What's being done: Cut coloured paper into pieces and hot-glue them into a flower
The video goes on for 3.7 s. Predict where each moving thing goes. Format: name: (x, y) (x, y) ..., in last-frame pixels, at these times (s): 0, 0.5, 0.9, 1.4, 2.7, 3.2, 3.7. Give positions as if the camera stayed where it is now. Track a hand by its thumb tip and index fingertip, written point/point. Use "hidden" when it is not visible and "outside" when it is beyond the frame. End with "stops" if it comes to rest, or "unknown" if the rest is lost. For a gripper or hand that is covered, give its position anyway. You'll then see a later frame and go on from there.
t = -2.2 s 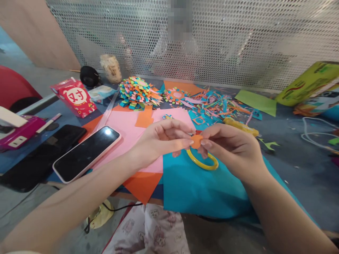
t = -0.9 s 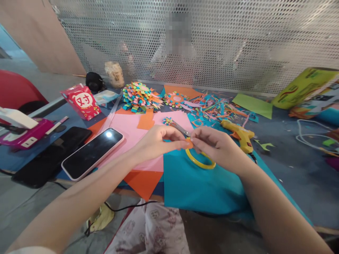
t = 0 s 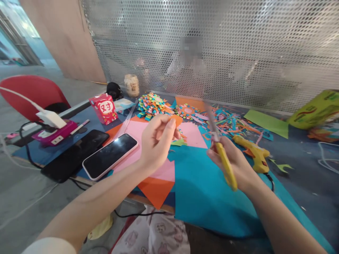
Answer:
small orange paper piece: (175, 121) (193, 134) (194, 134) (195, 134) (197, 140) stops
scissors with red and yellow handles: (218, 145) (207, 168) (208, 168) (207, 168) (210, 169) stops
left hand: (177, 117)/(173, 129) (189, 134)/(189, 142) (190, 136)/(191, 143) (192, 136)/(193, 143) (199, 143)/(195, 155) (197, 143)/(195, 153) (196, 142)/(193, 154)
right hand: (202, 151)/(211, 151) (202, 176)/(198, 169) (204, 181)/(193, 167) (202, 179)/(193, 169) (207, 184)/(195, 167) (209, 181)/(196, 173) (209, 183)/(200, 178)

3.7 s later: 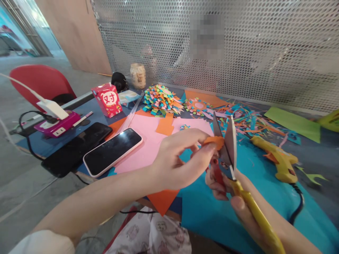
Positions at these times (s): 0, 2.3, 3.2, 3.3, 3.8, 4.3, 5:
small orange paper piece: (215, 142) (211, 140) (209, 139) (209, 138) (204, 128) (215, 152) (210, 142)
scissors with red and yellow handles: (235, 183) hidden (233, 183) (232, 183) (222, 152) (226, 158) (226, 158)
left hand: (218, 145)/(211, 160) (209, 140)/(207, 156) (208, 136)/(208, 155) (208, 135)/(207, 154) (205, 131)/(210, 140) (212, 154)/(211, 160) (223, 148)/(206, 152)

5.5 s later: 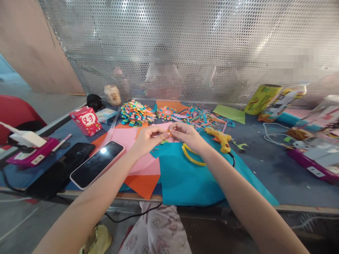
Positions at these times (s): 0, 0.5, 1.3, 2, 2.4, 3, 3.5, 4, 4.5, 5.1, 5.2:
small orange paper piece: (169, 132) (158, 141) (163, 132) (165, 130) (166, 131) (166, 133) (164, 134) (163, 136) stops
yellow hot glue gun: (221, 138) (221, 138) (221, 138) (219, 135) (219, 113) (197, 125) (196, 127) (184, 136) stops
left hand: (171, 132)/(166, 136) (164, 132)/(160, 136) (165, 131)/(165, 135) (164, 132)/(166, 137) (165, 134)/(167, 139) (164, 134)/(165, 140) (161, 133)/(161, 140) (160, 135)/(161, 141) stops
right hand: (167, 132)/(168, 134) (158, 158)/(151, 157) (188, 109)/(185, 111) (215, 132)/(223, 139) (211, 125)/(228, 122) (196, 134)/(206, 133) (196, 137)/(203, 136) (191, 141)/(194, 143) (190, 141)/(192, 143) (194, 140)/(196, 145) (193, 141)/(195, 145)

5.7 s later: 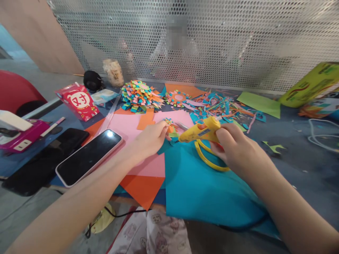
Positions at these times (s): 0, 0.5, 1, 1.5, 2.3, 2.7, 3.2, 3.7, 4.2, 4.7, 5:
small orange paper piece: (171, 129) (171, 129) (171, 129) (172, 129) (171, 129) (171, 129) (172, 130) (170, 130) (170, 141) (173, 143) (176, 142)
yellow hot glue gun: (204, 131) (202, 130) (203, 130) (202, 131) (203, 129) (210, 127) (213, 124) (265, 129) (271, 142) stops
left hand: (167, 127)/(168, 135) (168, 127)/(168, 136) (168, 127)/(167, 136) (168, 128)/(168, 136) (168, 128)/(169, 137) (168, 128)/(168, 137) (168, 130)/(169, 138) (167, 129)/(167, 137) (164, 138)/(166, 145) (167, 139)/(168, 146) (173, 131)/(180, 129)
right hand: (213, 138)/(214, 143) (208, 137)/(211, 141) (210, 138)/(212, 141) (209, 138)/(211, 141) (210, 137)/(213, 141) (214, 135)/(217, 139) (211, 136)/(215, 137) (252, 131)/(265, 127) (185, 138)/(177, 131) (182, 139)/(180, 131) (183, 137)/(189, 129)

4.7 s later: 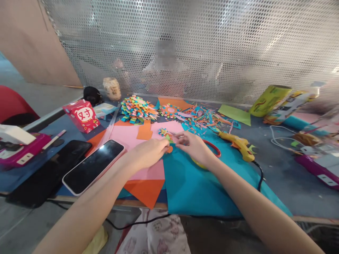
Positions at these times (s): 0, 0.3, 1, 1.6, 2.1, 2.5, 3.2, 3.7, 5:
small orange paper piece: (169, 149) (173, 148) (182, 144) (182, 146) (182, 145) (182, 146) (182, 146) (183, 146) (184, 148)
left hand: (165, 146)/(165, 152) (171, 139)/(175, 137) (174, 144)/(182, 141) (182, 144)/(181, 141) (184, 144)/(179, 140) (183, 144)/(182, 141) (182, 142)/(178, 139) (182, 142)/(179, 146) (184, 146)/(179, 152)
right hand: (177, 145)/(175, 138) (179, 143)/(182, 137) (184, 146)/(187, 138) (186, 146)/(190, 137) (188, 146)/(189, 137) (187, 145)/(190, 138) (187, 145)/(190, 138) (187, 147)/(188, 139) (184, 147)/(189, 137)

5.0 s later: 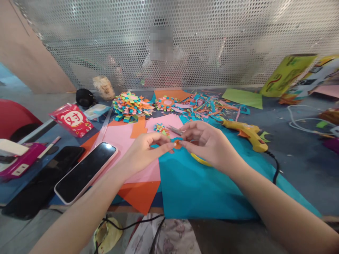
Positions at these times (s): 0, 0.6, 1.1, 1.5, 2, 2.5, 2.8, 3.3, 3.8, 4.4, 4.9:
small orange paper piece: (177, 145) (175, 144) (176, 150) (173, 139) (177, 144) (176, 144) (177, 146) (177, 144) (174, 143) (176, 142) (174, 148)
left hand: (177, 143)/(173, 149) (174, 143)/(169, 148) (172, 149)/(169, 153) (171, 139)/(168, 142) (176, 145)/(172, 148) (177, 149)/(171, 152) (178, 149)/(173, 153) (177, 146)/(172, 153) (176, 140)/(172, 146) (175, 140)/(171, 146) (173, 144)/(170, 151)
right hand: (176, 144)/(182, 132) (183, 130)/(180, 130) (183, 134)/(189, 134) (182, 139)/(183, 119) (177, 140)/(178, 145) (172, 141)/(179, 144) (170, 145)/(179, 147) (172, 142)/(179, 145) (172, 145)/(180, 146) (174, 140)/(180, 144) (177, 144)/(177, 145)

